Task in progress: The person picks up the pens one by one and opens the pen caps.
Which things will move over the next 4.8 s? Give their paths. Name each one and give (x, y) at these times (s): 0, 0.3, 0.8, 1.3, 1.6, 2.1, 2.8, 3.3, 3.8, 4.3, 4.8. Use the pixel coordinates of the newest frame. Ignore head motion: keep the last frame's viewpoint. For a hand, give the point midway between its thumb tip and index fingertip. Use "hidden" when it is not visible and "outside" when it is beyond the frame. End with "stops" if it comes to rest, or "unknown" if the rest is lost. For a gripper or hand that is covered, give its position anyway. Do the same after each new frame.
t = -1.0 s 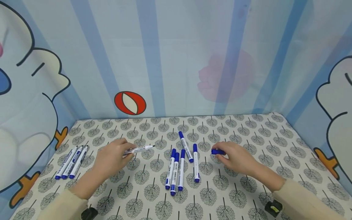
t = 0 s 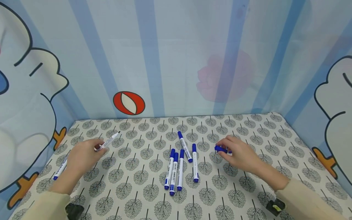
white marker pen: (107, 142) (101, 145) (95, 148) (90, 152) (90, 154) (88, 158) (86, 159) (86, 159) (84, 161) stops
blue pen cap: (221, 149) (221, 149) (220, 150) (220, 150) (220, 151) (219, 151) (219, 152) (219, 152) (220, 150) (222, 148) (226, 144)
left hand: (111, 144) (106, 145) (100, 149) (96, 153) (94, 156) (94, 159) (93, 161) (92, 159) (96, 154) (107, 150) (118, 147)
right hand: (214, 147) (214, 147) (214, 147) (214, 148) (213, 149) (213, 149) (213, 150) (213, 150) (213, 149) (215, 147) (220, 142)

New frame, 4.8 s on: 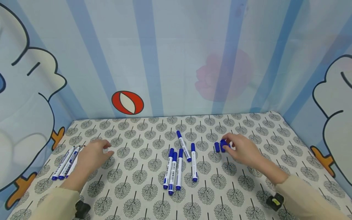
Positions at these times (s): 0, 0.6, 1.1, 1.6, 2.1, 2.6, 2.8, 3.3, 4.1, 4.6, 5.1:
blue pen cap: (225, 143) (230, 140) (232, 139) (235, 141) (235, 143) (235, 144) (234, 144) (234, 144) (234, 147) stops
left hand: (117, 147) (129, 148) (137, 153) (144, 155) (153, 159) (160, 162) (162, 162) (166, 163) (169, 163) stops
right hand: (219, 141) (224, 139) (226, 138) (228, 139) (228, 141) (228, 142) (228, 142) (227, 142) (229, 139) (226, 136) (219, 136)

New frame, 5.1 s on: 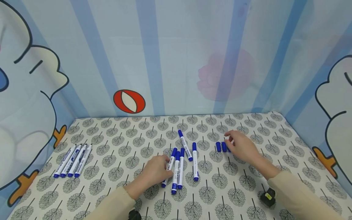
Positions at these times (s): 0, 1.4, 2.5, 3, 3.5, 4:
white marker pen: (169, 168) (163, 156) (172, 155) (180, 157) stops
blue pen cap: (174, 153) (172, 147) (185, 150) (193, 155) (197, 156) (198, 156)
left hand: (170, 162) (162, 156) (168, 154) (175, 155) (178, 155) (178, 156)
right hand: (221, 136) (213, 140) (195, 147) (190, 151) (190, 154) (190, 154)

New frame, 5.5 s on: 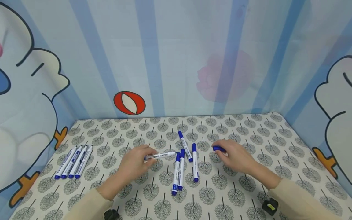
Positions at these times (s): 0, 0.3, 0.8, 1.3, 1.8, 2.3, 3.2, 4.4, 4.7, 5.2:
white marker pen: (160, 155) (154, 155) (142, 154) (129, 149) (117, 150) (108, 151) (95, 156) (93, 158) stops
blue pen cap: (219, 149) (221, 147) (222, 145) (226, 144) (227, 145) (226, 146) (227, 146) stops
left hand: (158, 155) (151, 155) (141, 154) (130, 151) (120, 151) (112, 151) (99, 158) (97, 161) stops
right hand: (211, 146) (213, 144) (216, 142) (218, 143) (220, 142) (220, 143) (221, 144) (219, 147) stops

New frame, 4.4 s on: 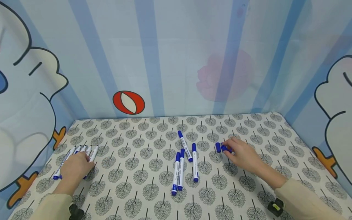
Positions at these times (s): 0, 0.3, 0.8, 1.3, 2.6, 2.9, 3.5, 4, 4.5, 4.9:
blue pen cap: (226, 149) (226, 149) (226, 149) (227, 148) (234, 141) (238, 141) (241, 143) stops
left hand: (96, 161) (95, 161) (95, 161) (96, 156) (130, 153) (136, 154) (148, 158) (152, 160) (154, 162) (156, 161)
right hand: (219, 146) (219, 146) (219, 147) (220, 146) (228, 140) (232, 139) (235, 142) stops

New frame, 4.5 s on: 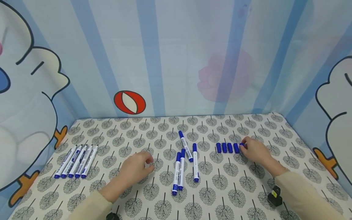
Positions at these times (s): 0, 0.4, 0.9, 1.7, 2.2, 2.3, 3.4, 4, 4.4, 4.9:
white marker pen with blue cap: (177, 174) (177, 174) (177, 174) (177, 174) (176, 174) (176, 174) (169, 170) (165, 162) (167, 156) (171, 154)
left hand: (154, 161) (157, 161) (167, 162) (176, 163) (177, 164) (177, 165) (172, 160) (168, 155) stops
right hand: (236, 143) (236, 141) (237, 137) (222, 138) (214, 141) (214, 142) (213, 144) (210, 144) (206, 144) (200, 145)

